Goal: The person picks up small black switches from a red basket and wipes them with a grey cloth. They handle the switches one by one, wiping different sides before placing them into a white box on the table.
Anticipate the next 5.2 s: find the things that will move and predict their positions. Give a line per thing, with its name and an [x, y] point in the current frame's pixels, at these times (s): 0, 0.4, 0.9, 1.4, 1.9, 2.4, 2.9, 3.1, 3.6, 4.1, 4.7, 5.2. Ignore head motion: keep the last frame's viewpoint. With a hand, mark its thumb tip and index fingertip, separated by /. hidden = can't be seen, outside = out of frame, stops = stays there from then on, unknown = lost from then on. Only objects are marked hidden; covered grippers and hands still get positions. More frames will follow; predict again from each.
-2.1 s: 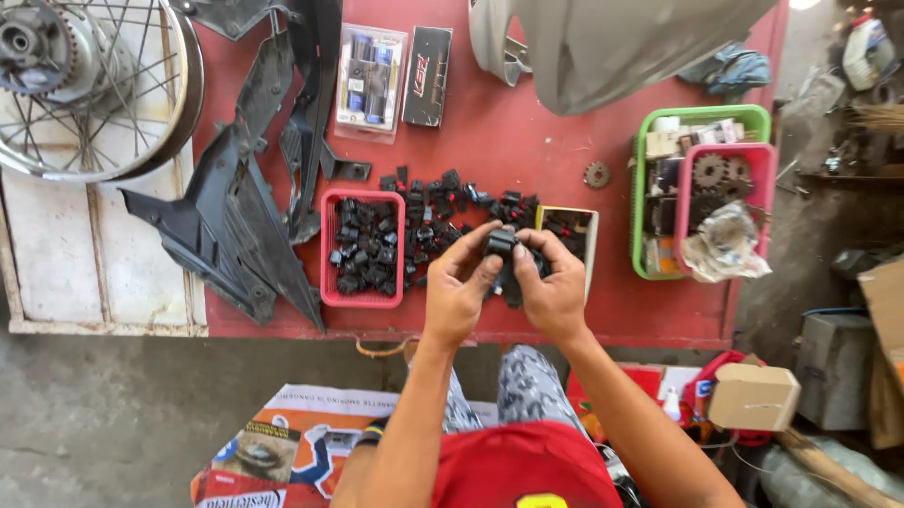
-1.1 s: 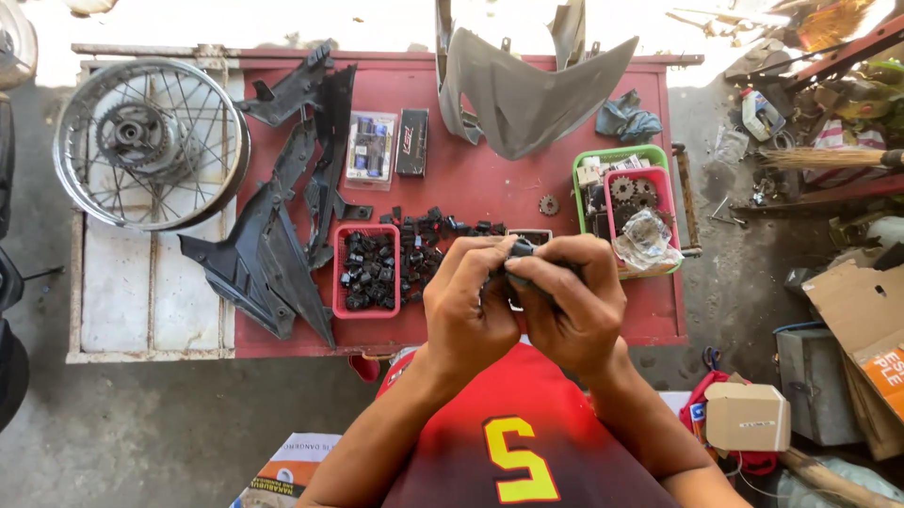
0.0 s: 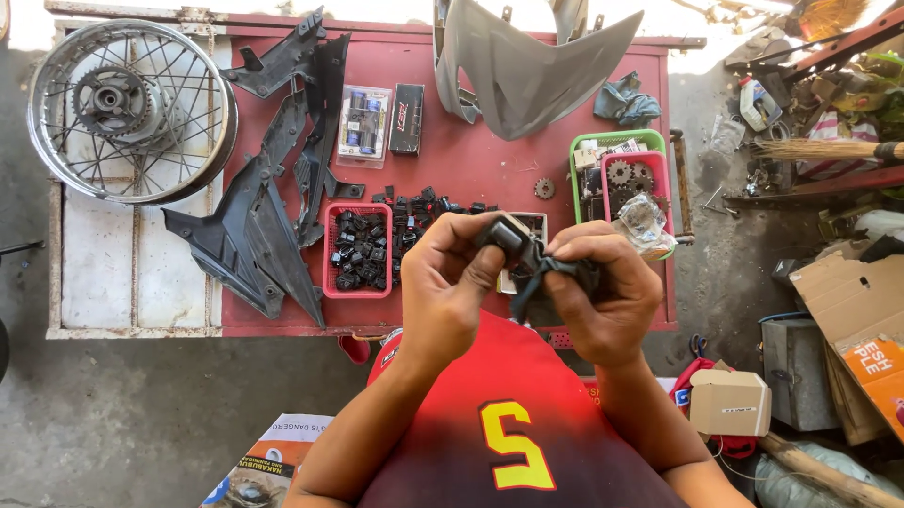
small black switch: [510, 240] [520, 239] [513, 231] [521, 234] [523, 243] [527, 258] [507, 248] [504, 245] [505, 247] [523, 256] [521, 267] [527, 270]
grey wiping cloth: [554, 278] [558, 272] [543, 264] [555, 248] [586, 251] [587, 258] [568, 270] [555, 274] [554, 280] [567, 277] stops
left hand: [502, 249]/[504, 226] [521, 250]/[518, 226] [512, 239]/[509, 222] [526, 254]/[517, 229] [508, 251]/[516, 222] [527, 263]/[538, 230] [510, 264]/[510, 221] [509, 261]/[510, 207] [516, 267]/[514, 212] [527, 275]/[519, 221] [535, 274]/[540, 230] [542, 279]/[536, 244]
right hand: [543, 268]/[557, 258] [539, 247]/[555, 247] [534, 251]/[552, 235] [546, 236]/[561, 225] [609, 216]/[610, 207] [606, 223]/[604, 211] [583, 255]/[586, 225] [569, 260]/[572, 233] [559, 263]/[565, 238] [537, 272]/[558, 250] [560, 266]/[565, 264] [550, 267]/[557, 257]

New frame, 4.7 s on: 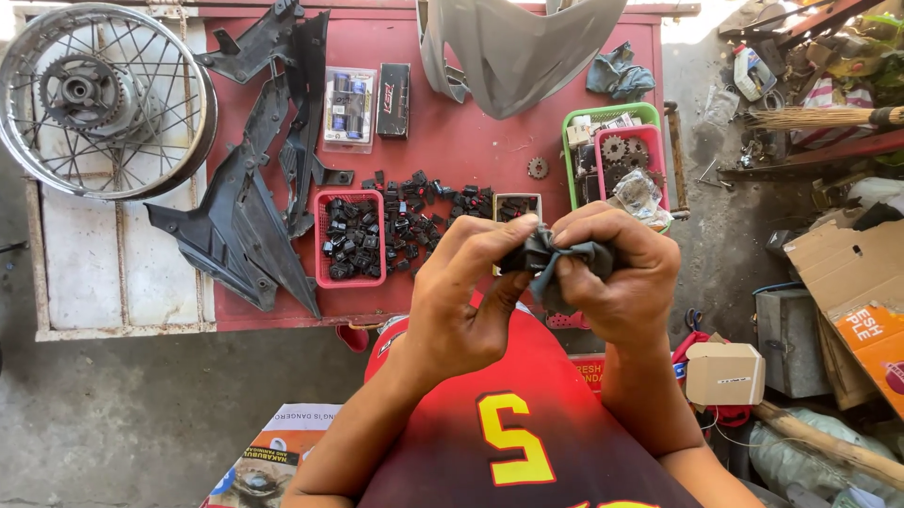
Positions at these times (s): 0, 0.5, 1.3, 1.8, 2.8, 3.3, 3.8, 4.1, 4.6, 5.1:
small black switch: [517, 257] [524, 259] [530, 245] [528, 245] [515, 243] [522, 237] [507, 236] [512, 249] [525, 242] [531, 249]
grey wiping cloth: [565, 264] [571, 261] [547, 258] [582, 247] [551, 262] [555, 253] [569, 256] [548, 257] [564, 258] [575, 261]
left hand: [532, 263]/[535, 217] [540, 268]/[532, 232] [543, 250]/[530, 229] [521, 259]/[511, 214] [530, 263]/[509, 216] [537, 262]/[519, 212] [521, 254]/[490, 202] [522, 249]/[513, 225] [522, 271]/[503, 221] [521, 272]/[504, 213]
right hand: [557, 253]/[562, 251] [547, 255]/[554, 244] [555, 248]/[536, 232] [615, 210]/[602, 192] [525, 260]/[535, 236] [544, 244]/[546, 242] [611, 244]/[592, 233] [525, 266]/[535, 236] [519, 269]/[546, 234] [577, 247]/[573, 235]

